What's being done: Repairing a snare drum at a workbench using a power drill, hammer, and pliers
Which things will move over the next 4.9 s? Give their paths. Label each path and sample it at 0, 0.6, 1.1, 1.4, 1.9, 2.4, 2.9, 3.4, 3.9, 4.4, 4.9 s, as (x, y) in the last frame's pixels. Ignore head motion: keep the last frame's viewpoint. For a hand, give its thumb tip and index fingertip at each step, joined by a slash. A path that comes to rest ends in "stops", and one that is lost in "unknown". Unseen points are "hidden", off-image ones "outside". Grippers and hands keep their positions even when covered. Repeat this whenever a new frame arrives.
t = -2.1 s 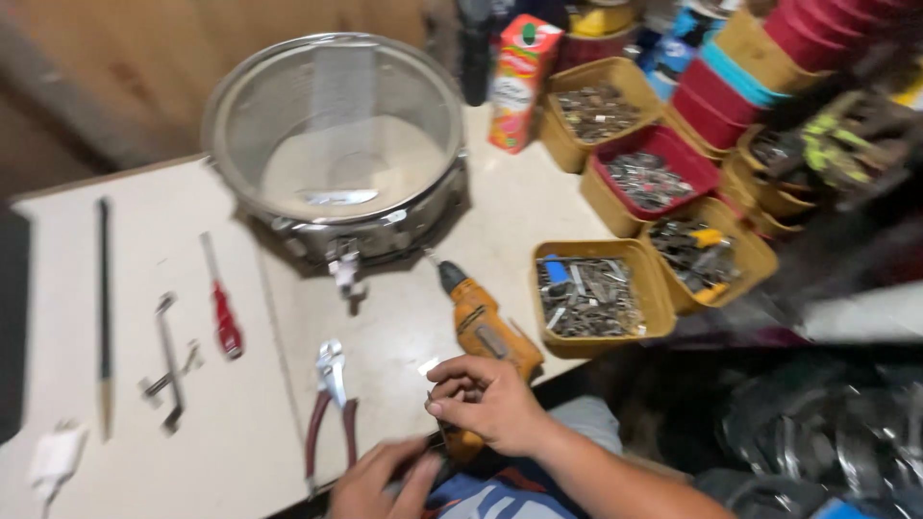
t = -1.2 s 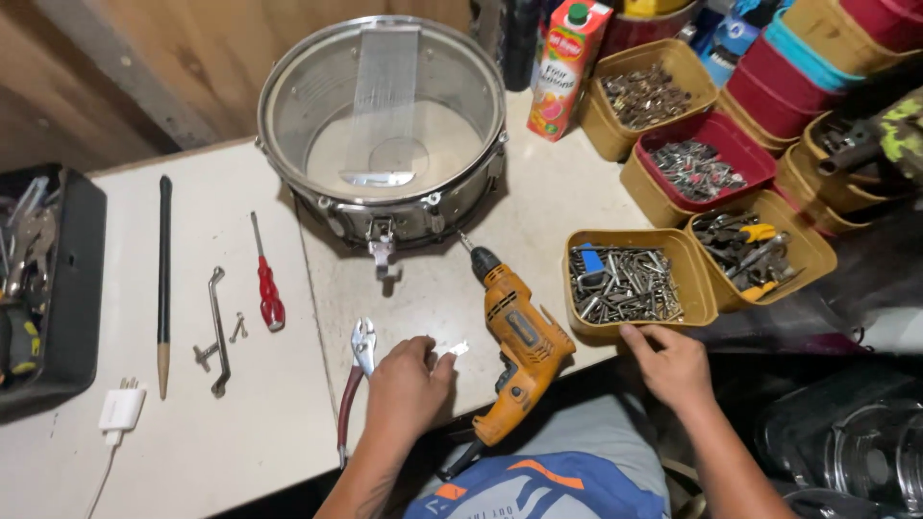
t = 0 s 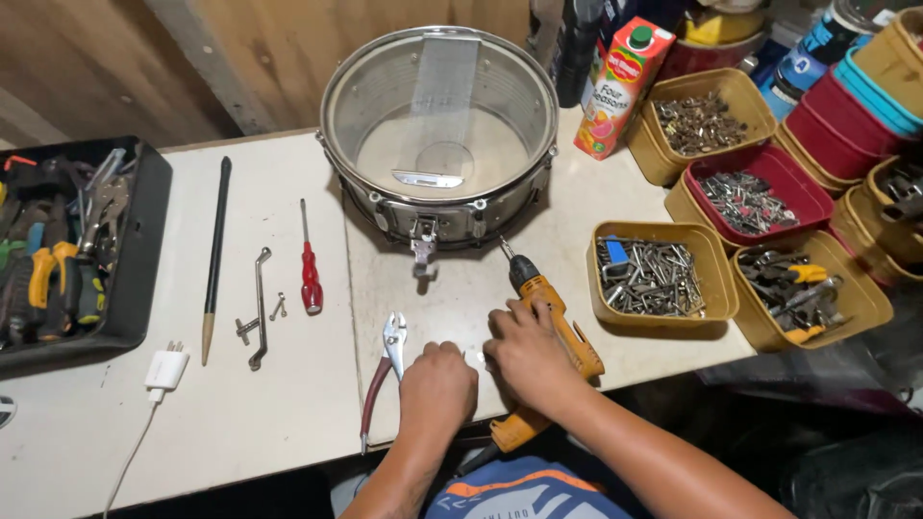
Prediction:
orange power drill: (560, 334) (560, 334) (560, 334) (560, 334) (560, 334) (553, 355) (568, 366) (544, 428) (547, 453) (546, 487) (550, 463)
thin dark drill bit: hidden hidden hidden (468, 417) (456, 384) (446, 356) stops
thicker steel drill bit: (506, 248) (506, 248) (506, 248) (506, 248) (506, 248) (510, 247) (509, 259) (561, 379) (552, 443) (554, 487) (560, 459)
small flat metal plate: (475, 356) (492, 362) (493, 366) (490, 368) (473, 357) stops
left hand: (458, 369)/(451, 367) (485, 380)/(487, 372) (484, 384)/(489, 379) (480, 384)/(485, 381) (443, 377)/(449, 378) (483, 361)/(477, 345) (581, 334)/(564, 331) (575, 438)/(559, 430) (567, 463)/(553, 462) (569, 491)/(556, 485) (573, 475)/(553, 470)
right hand: (498, 363)/(493, 353) (505, 362)/(504, 359) (503, 372)/(505, 365) (500, 376)/(502, 369) (483, 355)/(488, 358) (518, 340)/(564, 277) (539, 409)/(568, 321) (512, 412)/(579, 411) (522, 451)/(567, 449) (528, 505)/(559, 467) (527, 468)/(569, 456)

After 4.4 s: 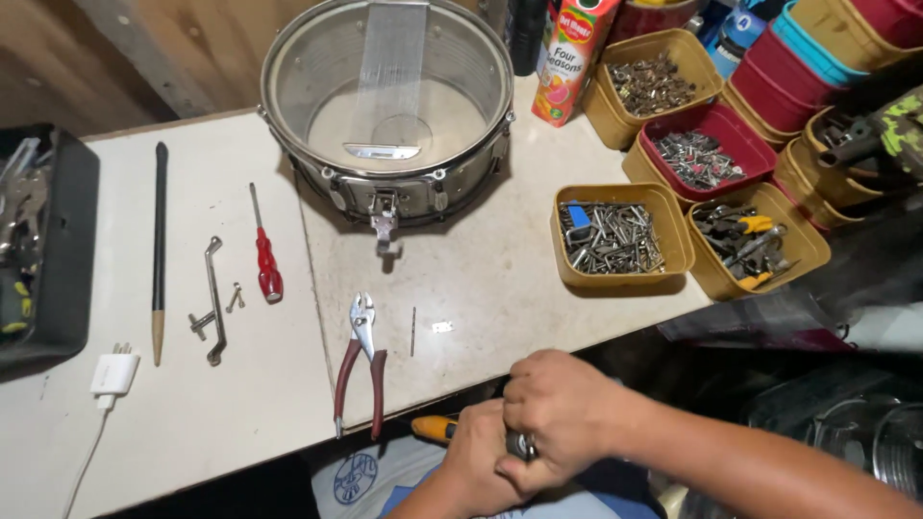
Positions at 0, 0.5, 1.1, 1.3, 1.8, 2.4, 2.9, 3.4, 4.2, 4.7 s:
orange power drill: (516, 445) (518, 422) (518, 428) (525, 423) (532, 438) (531, 434) (562, 420) (543, 417) (552, 409) (563, 360)
thicker steel drill bit: (528, 448) (531, 420) (531, 427) (530, 420) (534, 438) (525, 429) (535, 418) hidden hidden hidden
left hand: (541, 449)/(529, 445) (544, 434)/(526, 431) (541, 442)/(525, 439) (542, 436)/(523, 434) (546, 446)/(531, 441) (541, 445)/(526, 434) (545, 439)/(532, 414) (539, 426)/(532, 410) (541, 420)/(529, 410) (571, 371)/(554, 372)
right hand: (502, 467)/(530, 427) (499, 432)/(540, 416) (500, 435)/(538, 422) (502, 435)/(539, 414) (506, 441)/(538, 426) (501, 472)/(531, 415) (548, 442)/(504, 408) (565, 350)/(559, 344) (655, 186)/(662, 188) (589, 359)/(572, 337)

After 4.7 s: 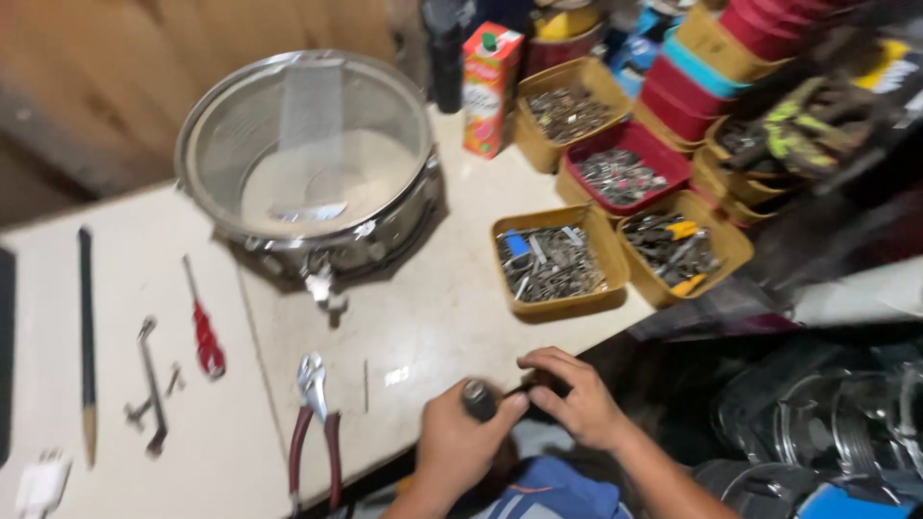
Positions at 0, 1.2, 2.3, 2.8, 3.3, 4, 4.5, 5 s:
orange power drill: (483, 407) (434, 502) (473, 488) (482, 476) stops
thin dark drill bit: (365, 385) hidden hidden (484, 457) stops
left hand: (521, 400)/(507, 402) (475, 490)/(464, 474) (515, 475)/(501, 468) (520, 472)/(501, 465) (519, 473)/(506, 459) (523, 475)/(504, 468) (523, 473)/(504, 460) (521, 472)/(502, 474)
right hand: (539, 384)/(523, 362) (342, 373)/(361, 363) (460, 478)/(452, 456) outside/(456, 437) (487, 506)/(466, 428) (488, 498)/(470, 427) (474, 518)/(476, 440) outside/(468, 438)

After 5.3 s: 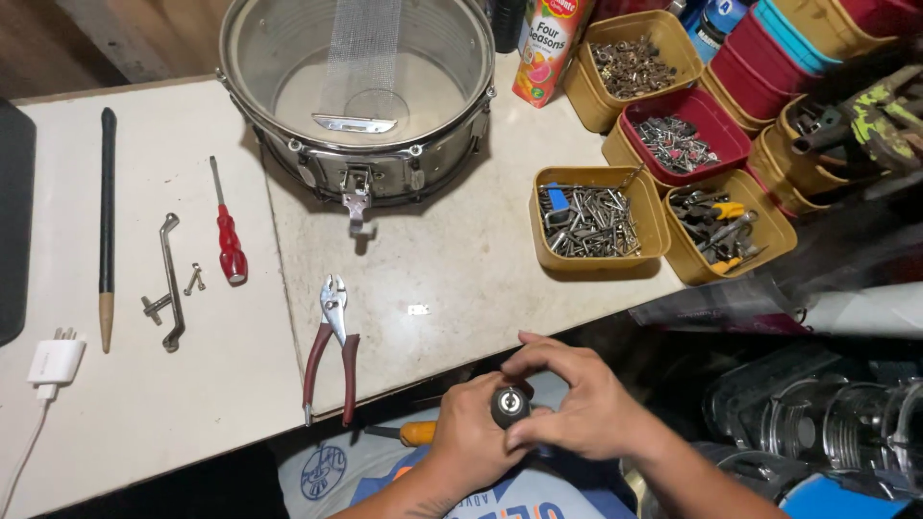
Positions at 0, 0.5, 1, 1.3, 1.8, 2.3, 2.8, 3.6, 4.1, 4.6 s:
orange power drill: (509, 409) (510, 419) (516, 417) (530, 449) (521, 464) (544, 469) (518, 472) (498, 375) (499, 334) (620, 308)
thin dark drill bit: (509, 396) (510, 407) (517, 408) (534, 435) (563, 483) hidden hidden (442, 344) (353, 294) (497, 233)
left hand: (547, 415)/(521, 409) (542, 426)/(527, 420) (546, 422)/(532, 407) (572, 466)/(567, 404) (546, 468)/(542, 444) (585, 480)/(565, 445) (544, 466)/(532, 444) (514, 362)/(506, 355) (436, 289)/(458, 284) (382, 338)/(374, 323)
right hand: (505, 442)/(508, 378) (526, 435)/(485, 394) (505, 448)/(501, 388) (530, 511)/(526, 422) (499, 496)/(525, 449) (540, 481)/(559, 442) (491, 484)/(526, 454) (554, 414)/(525, 364) (525, 391)/(514, 328) (634, 375)/(626, 343)

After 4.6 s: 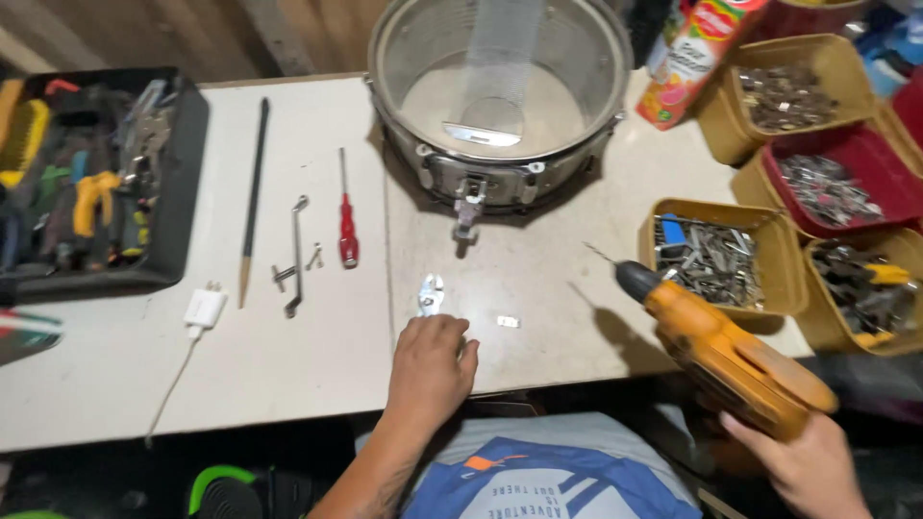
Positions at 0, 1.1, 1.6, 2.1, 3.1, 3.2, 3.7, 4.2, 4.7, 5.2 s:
orange power drill: (728, 358) hidden hidden (670, 353) (742, 405) (739, 407) (718, 402) (708, 404) (705, 406) (700, 406)
thin dark drill bit: (598, 254) hidden hidden (583, 290) (632, 292) (629, 295) (619, 306) (608, 311) stops
small flat metal plate: (508, 321) (508, 321) (508, 321) (508, 321) (508, 321) (508, 321) (511, 322) (521, 320) (531, 317) (542, 315)
yellow-and-black-handled pliers: (94, 200) (87, 197) outside hidden hidden hidden hidden hidden hidden hidden
left hand: (474, 342)/(468, 326) (136, 216)/(87, 205) (27, 194)/outside (65, 204)/(56, 207) (508, 373)/(514, 343) (506, 358)/(505, 337) (502, 322)/(494, 319) (519, 330)/(511, 330) (526, 305)/(530, 308) (532, 303)/(534, 298)

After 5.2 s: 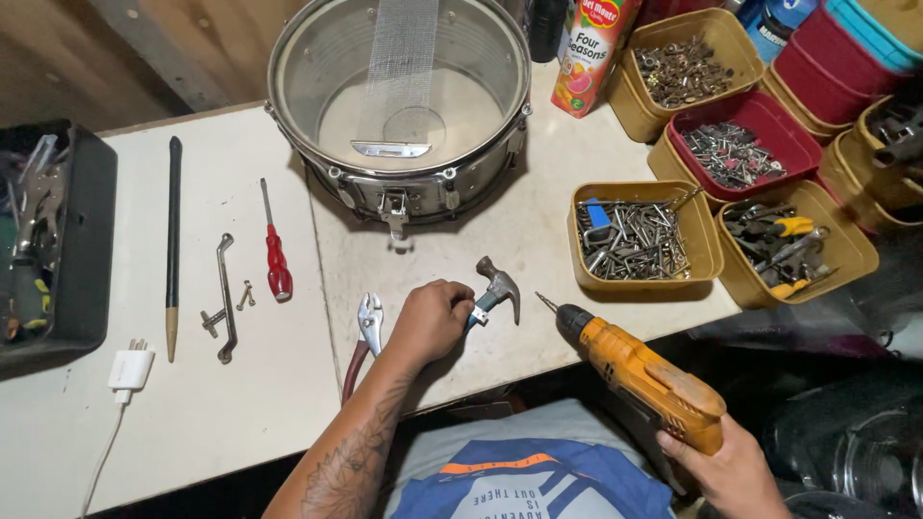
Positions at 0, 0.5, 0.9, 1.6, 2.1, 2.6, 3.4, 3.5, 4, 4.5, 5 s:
orange power drill: (646, 376) (660, 362) (643, 352) (663, 368) (658, 367) (665, 369) (655, 370) (653, 368) (637, 361) (585, 341) (617, 342)
thin dark drill bit: (547, 300) (534, 264) (516, 271) (545, 283) (542, 286) (553, 287) (543, 293) (543, 290) (531, 293) (486, 288) (511, 284)
small flat metal plate: (479, 314) (479, 314) (479, 314) (479, 314) (479, 314) (481, 316) (421, 293) (411, 283) (493, 307) (517, 330) (427, 346)
maroon-handled pliers: (368, 339) (368, 339) (374, 348) (443, 405) (473, 390) (484, 382) (396, 365) (386, 356) (470, 382) (492, 385) (375, 335)
blue-handled claw hammer: (476, 317) (476, 317) (476, 317) (476, 317) (476, 317) (476, 317) (476, 317) (476, 317) (499, 330) (484, 330) (489, 329)
left hand: (469, 304)/(472, 298) (411, 390)/(405, 377) (396, 397)/(363, 347) (456, 463)/(454, 448) (481, 448)/(493, 407) (494, 431)/(506, 398) (388, 410)/(393, 389) (374, 406)/(384, 384) (455, 440)/(470, 409) (477, 440)/(497, 412) (368, 374)/(373, 343)
right hand: (662, 439)/(679, 395) (668, 436)/(669, 394) (660, 418)/(659, 384) (680, 437)/(694, 403) (674, 428)/(684, 388) (680, 430)/(693, 391) (670, 430)/(685, 397) (670, 429)/(682, 393) (657, 421)/(668, 381) (606, 394)/(608, 338) (635, 398)/(640, 360)

